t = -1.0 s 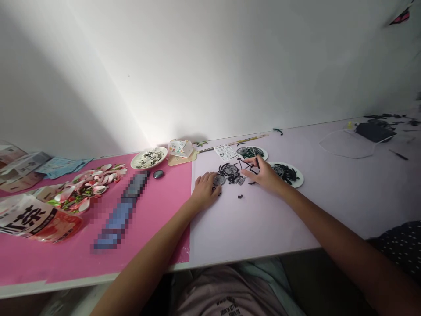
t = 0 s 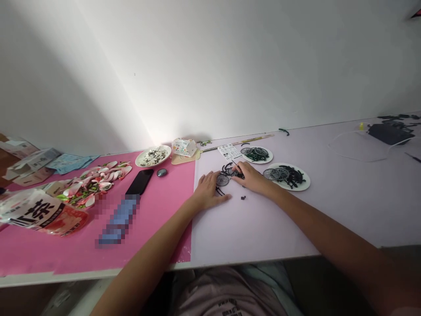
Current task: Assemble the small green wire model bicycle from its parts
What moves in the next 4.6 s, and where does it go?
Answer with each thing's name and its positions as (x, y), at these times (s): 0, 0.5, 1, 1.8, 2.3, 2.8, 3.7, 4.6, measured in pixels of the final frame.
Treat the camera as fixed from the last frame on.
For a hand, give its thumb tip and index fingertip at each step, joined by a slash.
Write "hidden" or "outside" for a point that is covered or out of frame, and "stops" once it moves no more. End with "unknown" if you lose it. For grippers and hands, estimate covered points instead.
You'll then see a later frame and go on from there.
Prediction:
dark wire bicycle frame: (237, 173) (243, 180) stops
small spoked wire wheel: (273, 175) (273, 175) (273, 175) (270, 175) (269, 175) (273, 172) (279, 163) (282, 166)
left hand: (231, 197)/(222, 172) (225, 189)/(220, 171) (224, 187)/(227, 183) (223, 187)/(221, 177) (222, 187)/(221, 176) (222, 187)/(221, 176) (222, 186)/(220, 175) (222, 184)/(217, 171)
right hand: (233, 177)/(239, 174) (236, 170)/(245, 170) (244, 162)/(253, 165) (245, 169)/(255, 173) (265, 179)/(274, 172) (280, 182)/(284, 170) (274, 167)/(282, 159) (240, 176)/(249, 174)

